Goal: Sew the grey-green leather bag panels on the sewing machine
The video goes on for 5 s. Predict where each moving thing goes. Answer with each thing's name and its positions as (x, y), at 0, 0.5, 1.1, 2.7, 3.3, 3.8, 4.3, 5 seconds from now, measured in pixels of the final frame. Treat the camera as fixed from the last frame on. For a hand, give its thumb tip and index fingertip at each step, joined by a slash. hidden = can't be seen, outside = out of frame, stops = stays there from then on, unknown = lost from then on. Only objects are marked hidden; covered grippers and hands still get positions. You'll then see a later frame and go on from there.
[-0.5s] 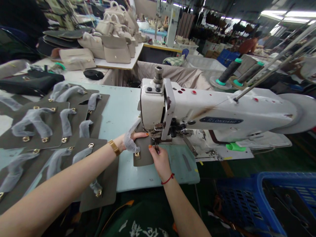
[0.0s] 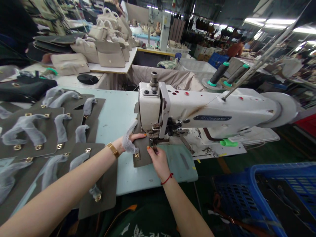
grey-green leather panel with wrapped handle: (143, 138) (145, 144) (145, 146) (141, 135) (139, 136) (138, 136) stops
small metal thread snips: (155, 150) (166, 146) (167, 143) hidden (158, 151) (161, 154) stops
right hand: (149, 147)/(147, 153) (156, 145)/(156, 150) (159, 142)/(161, 150) (151, 143)/(149, 145) (149, 149)/(150, 158) (153, 152)/(149, 158) (150, 148)/(150, 160) (152, 151)/(152, 161)

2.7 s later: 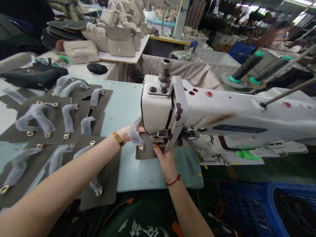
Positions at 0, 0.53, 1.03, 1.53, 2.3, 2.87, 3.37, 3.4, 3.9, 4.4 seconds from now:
grey-green leather panel with wrapped handle: (145, 135) (143, 136) (142, 136) (141, 133) (141, 133) (142, 133) (140, 134) (140, 134) (137, 130) hidden
left hand: (149, 132)/(152, 125) (140, 153)/(146, 150) (150, 152)/(147, 163) (149, 150)/(144, 164) (150, 153)/(152, 159) (151, 149)/(153, 152) (151, 142)/(152, 144) (151, 142)/(152, 144) (150, 140)/(149, 145) unknown
right hand: (155, 145)/(154, 146) (153, 151)/(153, 161) (157, 155)/(152, 162) (154, 151)/(153, 164) (155, 154)/(155, 165) (156, 149)/(155, 160) (155, 142)/(153, 153) (155, 142)/(153, 153) (152, 152)/(150, 162) (155, 156)/(152, 165)

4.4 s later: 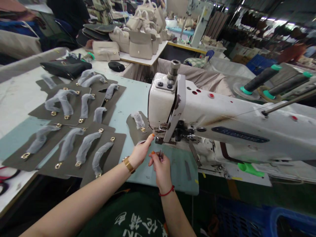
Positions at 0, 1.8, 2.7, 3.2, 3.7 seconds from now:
grey-green leather panel with wrapped handle: hidden (127, 139) (130, 131) (130, 129) (130, 127)

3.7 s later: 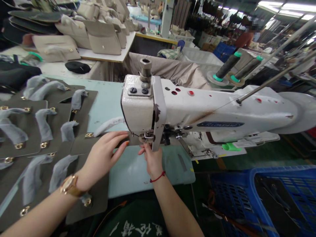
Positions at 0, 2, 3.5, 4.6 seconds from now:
grey-green leather panel with wrapped handle: (112, 138) (115, 168) (142, 176) (139, 172)
small metal thread snips: hidden (154, 160) hidden (155, 153)
left hand: (128, 146)/(129, 143) (144, 140)/(147, 152) (146, 141)/(150, 138) (141, 147)/(144, 145)
right hand: (146, 141)/(139, 149) (148, 156)/(145, 166) (145, 146)/(147, 154) (145, 152)/(148, 159)

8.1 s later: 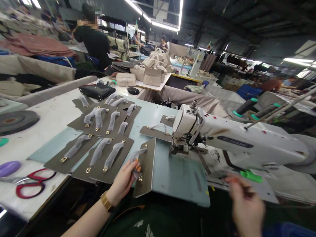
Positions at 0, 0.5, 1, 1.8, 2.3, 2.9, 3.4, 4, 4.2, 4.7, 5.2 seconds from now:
grey-green leather panel with wrapped handle: (144, 168) (136, 170) (144, 184) (145, 203) (155, 203) (151, 203) (151, 204) (145, 189) (143, 174) (152, 178) (151, 162)
small metal thread snips: hidden (133, 221) (136, 227) hidden hidden (185, 197) (184, 200) (152, 196) (160, 184) (165, 192) (163, 180)

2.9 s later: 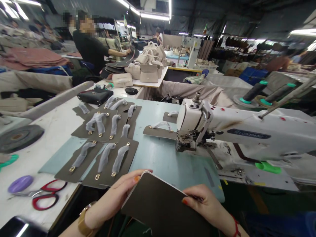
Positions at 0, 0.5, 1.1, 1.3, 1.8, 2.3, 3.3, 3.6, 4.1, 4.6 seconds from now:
grey-green leather panel with wrapped handle: (163, 209) (163, 210) (155, 196) (151, 178) (161, 180) (158, 163) (170, 131) stops
small metal thread snips: (198, 199) (198, 202) (163, 203) (171, 186) (176, 192) (173, 181) (182, 157) (185, 152) stops
left hand: (139, 177)/(148, 172) (147, 179)/(154, 181) (152, 186)/(155, 194) (133, 174)/(139, 170) (162, 208)/(166, 202) (164, 179)/(166, 177) (176, 139)/(175, 140) (176, 143)/(175, 143) (176, 145)/(174, 148) (175, 144)/(174, 146)
right hand: (183, 198)/(179, 205) (182, 200)/(179, 208) (157, 192)/(160, 193) (166, 178)/(167, 181) (167, 189)/(165, 191) (166, 179)/(165, 186) (179, 147)/(175, 156) stops

